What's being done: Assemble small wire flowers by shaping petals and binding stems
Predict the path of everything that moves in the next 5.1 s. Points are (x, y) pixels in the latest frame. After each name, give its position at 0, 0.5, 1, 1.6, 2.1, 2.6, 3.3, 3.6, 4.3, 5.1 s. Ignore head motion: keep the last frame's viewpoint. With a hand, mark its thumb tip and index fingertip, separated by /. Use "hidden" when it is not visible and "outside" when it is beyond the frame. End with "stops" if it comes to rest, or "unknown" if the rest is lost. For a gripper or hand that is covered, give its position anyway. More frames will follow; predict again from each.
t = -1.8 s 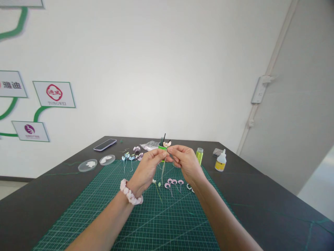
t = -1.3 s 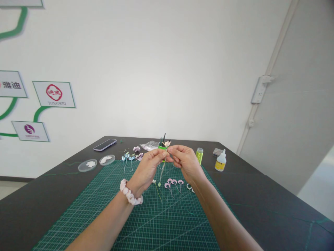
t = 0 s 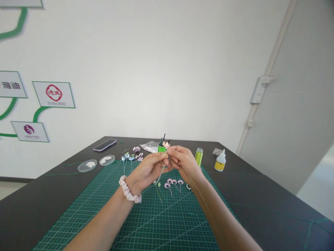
left hand: (168, 153)/(166, 164) (169, 153)/(166, 164) (170, 152)/(171, 163) (168, 150)/(172, 159) (168, 150)/(171, 161) (168, 152)/(166, 163) (165, 152)/(165, 157) (165, 150)/(165, 156) (166, 150)/(167, 155) (168, 151)/(169, 160)
right hand: (166, 149)/(168, 156) (166, 149)/(169, 156) (166, 148)/(169, 154) (166, 147)/(167, 152) (166, 148)/(167, 152) (166, 148)/(167, 155) (163, 148)/(164, 151) (163, 147)/(164, 150) (165, 146)/(165, 150) (166, 146)/(166, 151)

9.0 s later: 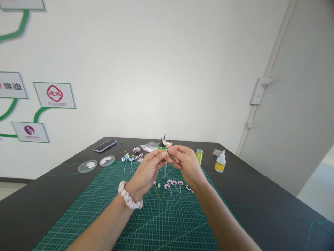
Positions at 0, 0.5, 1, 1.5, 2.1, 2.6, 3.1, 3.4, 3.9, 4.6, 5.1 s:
left hand: (170, 151)/(171, 162) (168, 152)/(167, 163) (168, 153)/(170, 155) (167, 154)/(166, 157) (166, 154)/(166, 158) (167, 153)/(166, 158) (168, 152)/(168, 158) (168, 152)/(169, 158) stops

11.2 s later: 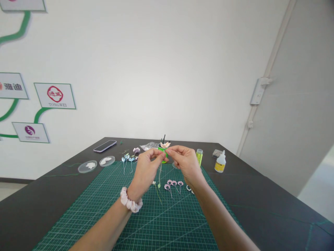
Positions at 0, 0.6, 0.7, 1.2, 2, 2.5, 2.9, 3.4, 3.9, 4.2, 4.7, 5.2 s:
left hand: (166, 153)/(167, 159) (167, 153)/(168, 159) (167, 153)/(169, 159) (167, 152)/(170, 160) (167, 152)/(171, 158) (169, 153)/(172, 161) (170, 155)/(170, 166) (170, 154)/(172, 158) (167, 154)/(169, 160) stops
right hand: (164, 150)/(165, 153) (165, 149)/(165, 153) (165, 149)/(165, 153) (166, 149)/(165, 153) (166, 148)/(166, 152) (166, 149)/(167, 153) (168, 152)/(170, 158) (166, 150)/(167, 153) stops

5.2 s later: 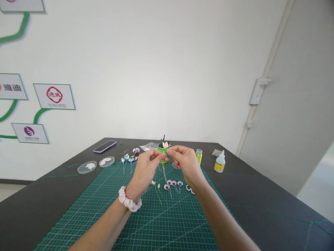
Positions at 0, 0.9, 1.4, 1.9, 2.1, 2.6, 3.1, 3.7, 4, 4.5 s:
left hand: (167, 154)/(168, 160) (167, 153)/(169, 160) (167, 153)/(171, 158) (167, 153)/(171, 159) (167, 153)/(171, 159) (167, 152)/(172, 159) (168, 152)/(173, 160) (169, 154)/(172, 166) (170, 155)/(171, 162) (168, 152)/(169, 159)

